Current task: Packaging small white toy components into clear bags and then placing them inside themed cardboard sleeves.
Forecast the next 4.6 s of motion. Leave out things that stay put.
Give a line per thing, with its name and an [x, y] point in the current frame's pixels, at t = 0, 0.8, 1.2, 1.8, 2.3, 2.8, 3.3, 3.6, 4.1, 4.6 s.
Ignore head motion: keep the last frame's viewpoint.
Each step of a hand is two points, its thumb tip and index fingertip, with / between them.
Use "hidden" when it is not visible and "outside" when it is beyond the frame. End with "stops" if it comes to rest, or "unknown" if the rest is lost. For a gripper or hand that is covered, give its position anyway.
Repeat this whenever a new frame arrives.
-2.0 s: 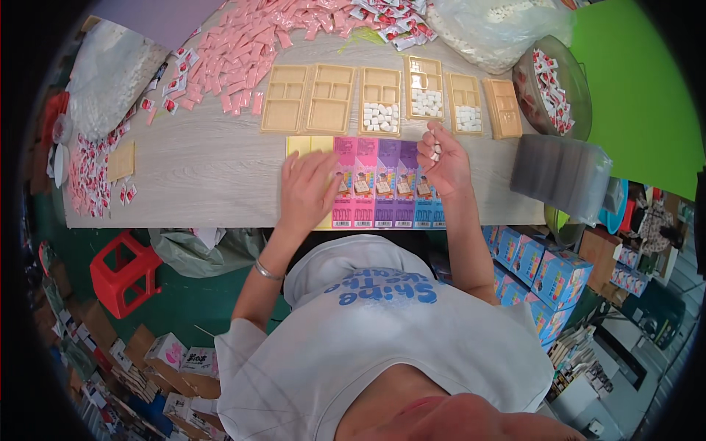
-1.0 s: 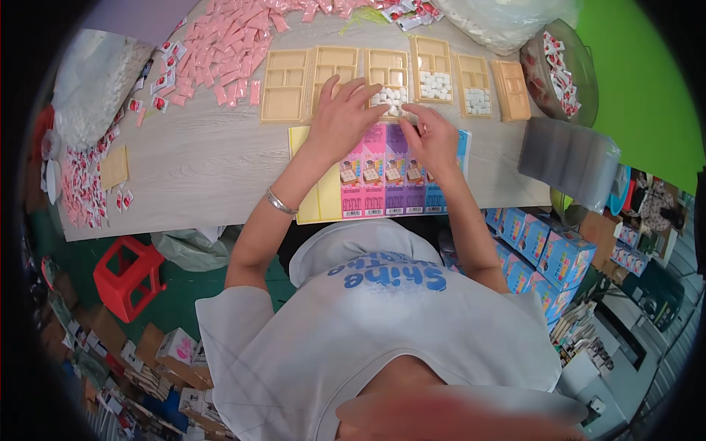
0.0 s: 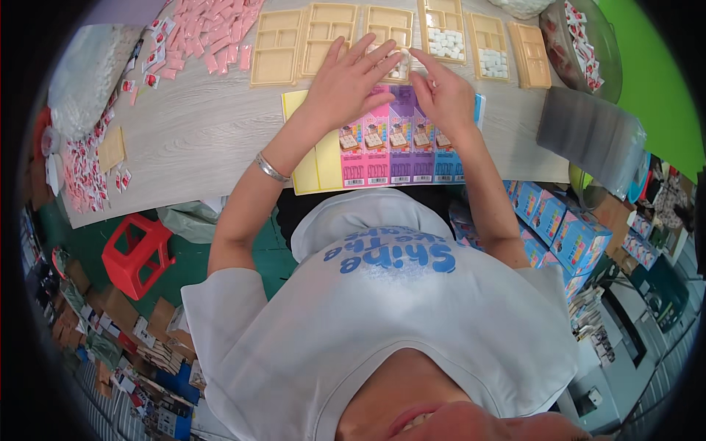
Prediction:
beige compartment tray: [329, 39] [329, 39] [329, 39] [341, 44] [342, 47] [345, 46] [346, 45] [343, 43] [341, 32] [342, 37]
handful of white pieces: hidden hidden hidden hidden [401, 24] [368, 38] [348, 60] [356, 59] hidden hidden
left hand: [389, 94]/[400, 56] [409, 110]/[407, 55] [331, 86]/[300, 42] [361, 88]/[351, 31] [354, 83]/[342, 29] [359, 80]/[341, 26] [358, 79]/[340, 27] [348, 64]/[341, 60] [341, 73]/[333, 62] [359, 81]/[347, 44]
right hand: [414, 73]/[413, 53] [540, 22]/[535, 10] outside outside outside [373, 4]/[360, 20] [381, 3]/[373, 26] [381, 6]/[372, 23] [372, 12]/[370, 6] [396, 48]/[388, 39]

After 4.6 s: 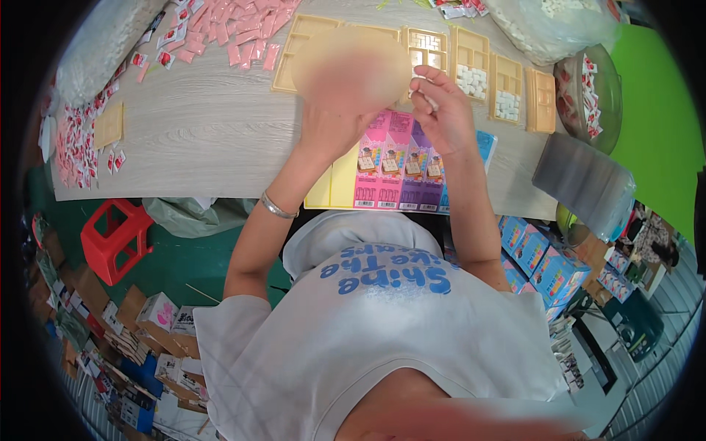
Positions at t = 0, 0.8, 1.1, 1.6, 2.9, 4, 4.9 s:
left hand: [380, 103]/[377, 65] [364, 90]/[366, 75] [371, 81]/[371, 71] [365, 92]/[368, 83] [377, 124]/[368, 83] [377, 116]/[366, 84] [396, 116]/[364, 62]
right hand: [423, 78]/[416, 67] [392, 78]/[383, 65] [420, 73]/[415, 57] [379, 86]/[372, 61] [393, 76]/[391, 62] [419, 73]/[408, 62] [549, 44]/[546, 42]

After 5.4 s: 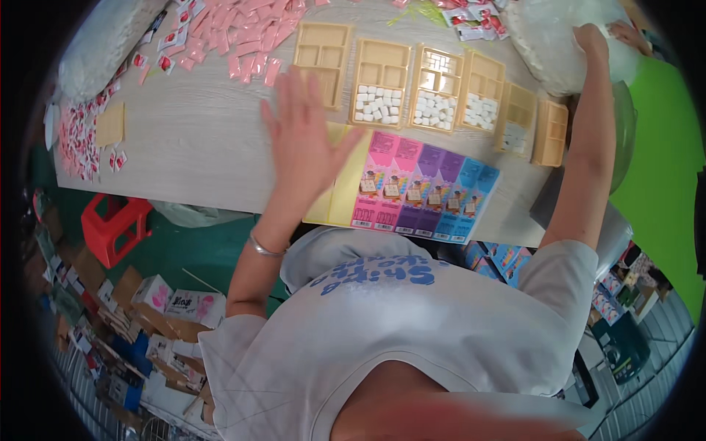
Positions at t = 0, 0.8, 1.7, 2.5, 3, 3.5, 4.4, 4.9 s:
beige compartment tray: [321, 64] [312, 73] [318, 75] [317, 75] stops
handful of white pieces: hidden [566, 33] [333, 87] [320, 96] [318, 98] [319, 95] [315, 101] [315, 101]
left hand: [363, 128]/[318, 74] [321, 113]/[308, 74] [325, 110]/[305, 66] [323, 102]/[307, 75] [312, 108]/[309, 96] [323, 113]/[316, 107] [303, 87]/[296, 81] [311, 86]/[304, 79]
right hand: [573, 20]/[577, 23] [586, 12]/[578, 12] [340, 48]/[335, 58] [332, 41]/[319, 58] [327, 46]/[307, 62] [350, 77]/[346, 66] [382, 61]/[373, 52] [327, 64]/[332, 58]

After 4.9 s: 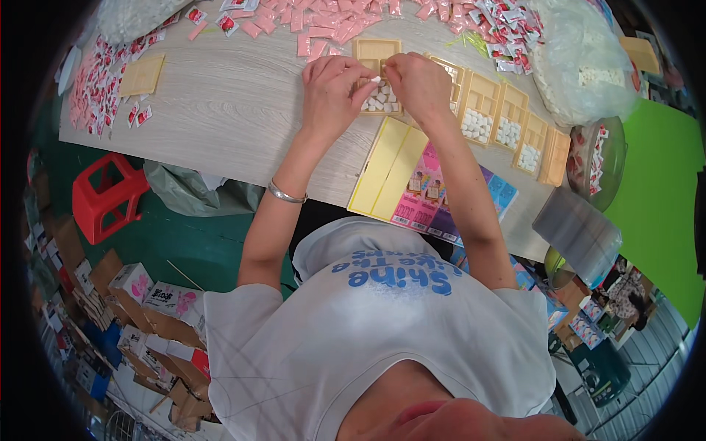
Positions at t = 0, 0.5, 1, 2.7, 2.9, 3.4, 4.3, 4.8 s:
beige compartment tray: [377, 76] [377, 76] [379, 78] [375, 78] [385, 78] [390, 81] [396, 94] [396, 94]
beige compartment tray: [479, 108] [479, 108] [479, 108] [479, 108] [479, 108] [479, 108] [479, 108] [467, 97]
colorful label sheet: [430, 186] [430, 186] [430, 186] [430, 186] [430, 186] [433, 189] [399, 189] [395, 192]
handful of white pieces: [381, 98] [390, 98] [384, 97] [375, 97] hidden hidden [396, 113] [396, 113]
left hand: [374, 85]/[369, 77] [382, 99]/[386, 81] [387, 117]/[380, 81] [386, 153]/[388, 103] [387, 151]/[392, 100] [416, 123]/[405, 71] [384, 173]/[382, 136] [503, 128]/[511, 97]
right hand: [387, 69]/[390, 65] [414, 81]/[415, 79] [408, 84]/[408, 84] [471, 94]/[471, 92] [578, 56]/[576, 67] [422, 198]/[436, 164] [500, 174]/[522, 161] [500, 135]/[521, 108]

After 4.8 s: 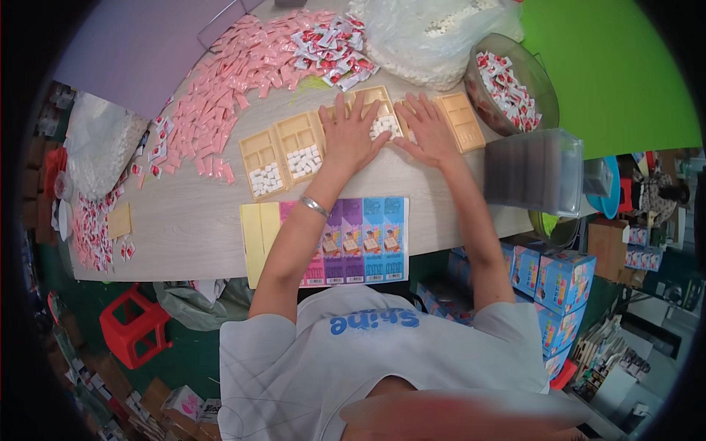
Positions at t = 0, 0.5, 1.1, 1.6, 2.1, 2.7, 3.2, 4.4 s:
beige compartment tray: [336, 130] [341, 149] stops
beige compartment tray: [379, 115] [383, 136] stops
thin yellow-green stick: hidden hidden hidden hidden [307, 89] [263, 128] [259, 147] [259, 147]
left hand: [389, 133]/[378, 102] [389, 162]/[384, 124] [328, 168]/[306, 136] [313, 176]/[286, 144] [290, 181]/[262, 154] [289, 183]/[260, 166] [288, 182]/[259, 161] [280, 180]/[256, 162]
right hand: [395, 142]/[399, 104] [398, 152]/[407, 117] [364, 94]/[369, 94] [322, 120]/[327, 118] [330, 82]/[335, 82] [284, 118]/[287, 117] [311, 85]/[316, 80] [338, 82]/[342, 82]

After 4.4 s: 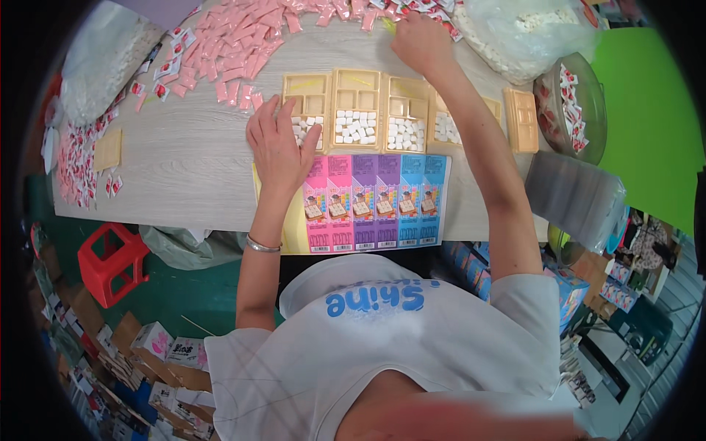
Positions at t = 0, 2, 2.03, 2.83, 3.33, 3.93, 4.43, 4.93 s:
thin yellow-green stick: [390, 26] [451, 86] [451, 86] hidden hidden hidden hidden hidden
small pink packet: hidden hidden hidden [390, 14] [311, 81] [315, 74] [309, 80] [304, 75]
small pink packet: hidden hidden hidden hidden hidden [365, 7] [366, 69] [363, 82]
left hand: [317, 126]/[293, 99] [318, 132]/[284, 94] [317, 130]/[282, 93] [296, 120]/[278, 90] [320, 108]/[315, 85] [319, 79]/[302, 77] [314, 83]/[299, 82] [324, 96]/[315, 90]
right hand: [407, 34]/[410, 35] [474, 71]/[473, 63] [464, 62]/[463, 53] [398, 5]/[395, 13] [320, 73]/[341, 78] [371, 9]/[383, 10] [369, 73]/[376, 64] [345, 7]/[358, 9]

